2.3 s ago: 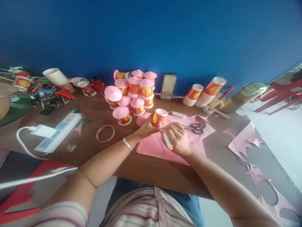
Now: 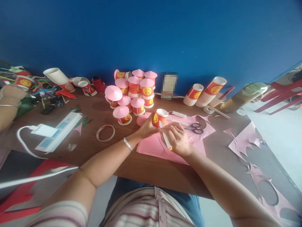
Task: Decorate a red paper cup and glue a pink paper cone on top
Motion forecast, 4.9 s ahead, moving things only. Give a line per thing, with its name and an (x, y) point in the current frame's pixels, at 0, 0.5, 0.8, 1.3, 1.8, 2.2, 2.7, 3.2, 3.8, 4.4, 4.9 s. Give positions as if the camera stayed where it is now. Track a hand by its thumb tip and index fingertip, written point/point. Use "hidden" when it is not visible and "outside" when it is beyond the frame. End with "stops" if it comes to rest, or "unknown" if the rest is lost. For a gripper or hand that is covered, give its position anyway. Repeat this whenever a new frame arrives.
white glue tube with yellow end: (166, 138) (166, 137) (166, 137) (165, 138) (165, 140) (166, 140) (169, 139) (167, 140) (173, 136) stops
left hand: (167, 128)/(161, 117) (165, 129)/(161, 118) (166, 129)/(161, 119) (166, 129)/(161, 119) (165, 128)/(161, 118) (164, 126)/(163, 119) (162, 124)/(164, 119) (161, 125)/(162, 117) stops

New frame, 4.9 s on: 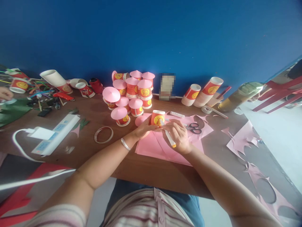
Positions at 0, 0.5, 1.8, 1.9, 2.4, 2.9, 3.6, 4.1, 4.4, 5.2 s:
white glue tube with yellow end: (169, 137) (170, 137) (167, 138) (167, 138) (166, 138) (167, 139) (167, 138) (168, 139) (168, 139) (169, 126)
left hand: (161, 127)/(163, 118) (160, 126)/(162, 119) (161, 127)/(162, 118) (161, 127)/(162, 119) (160, 128)/(161, 118) (160, 127)/(162, 118) (160, 127)/(162, 120) (161, 127)/(163, 119) (161, 127)/(163, 119) (155, 122)/(158, 115)
right hand: (165, 130)/(161, 128) (166, 130)/(161, 129) (163, 131)/(159, 130) (164, 131)/(159, 130) (162, 132)/(158, 131) (162, 132)/(158, 131) (163, 132)/(159, 131) (164, 131)/(160, 131) (163, 131)/(159, 132) (167, 127)/(163, 121)

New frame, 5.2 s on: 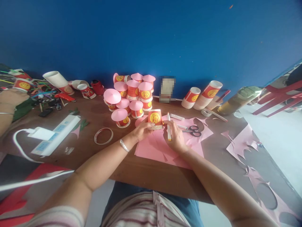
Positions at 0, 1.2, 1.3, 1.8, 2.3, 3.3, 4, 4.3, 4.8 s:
white glue tube with yellow end: (169, 129) (167, 132) (164, 134) (168, 135) (174, 134) (171, 137) (171, 135) (171, 137) (170, 140)
left hand: (155, 124)/(158, 117) (159, 124)/(162, 121) (161, 126)/(163, 123) stops
right hand: (167, 130)/(163, 123) (166, 132)/(160, 128) (164, 135)/(158, 131) (161, 135)/(159, 125) (167, 129)/(163, 123) (164, 131)/(162, 130) (166, 129)/(163, 128) (166, 130)/(163, 130) (165, 132)/(162, 133)

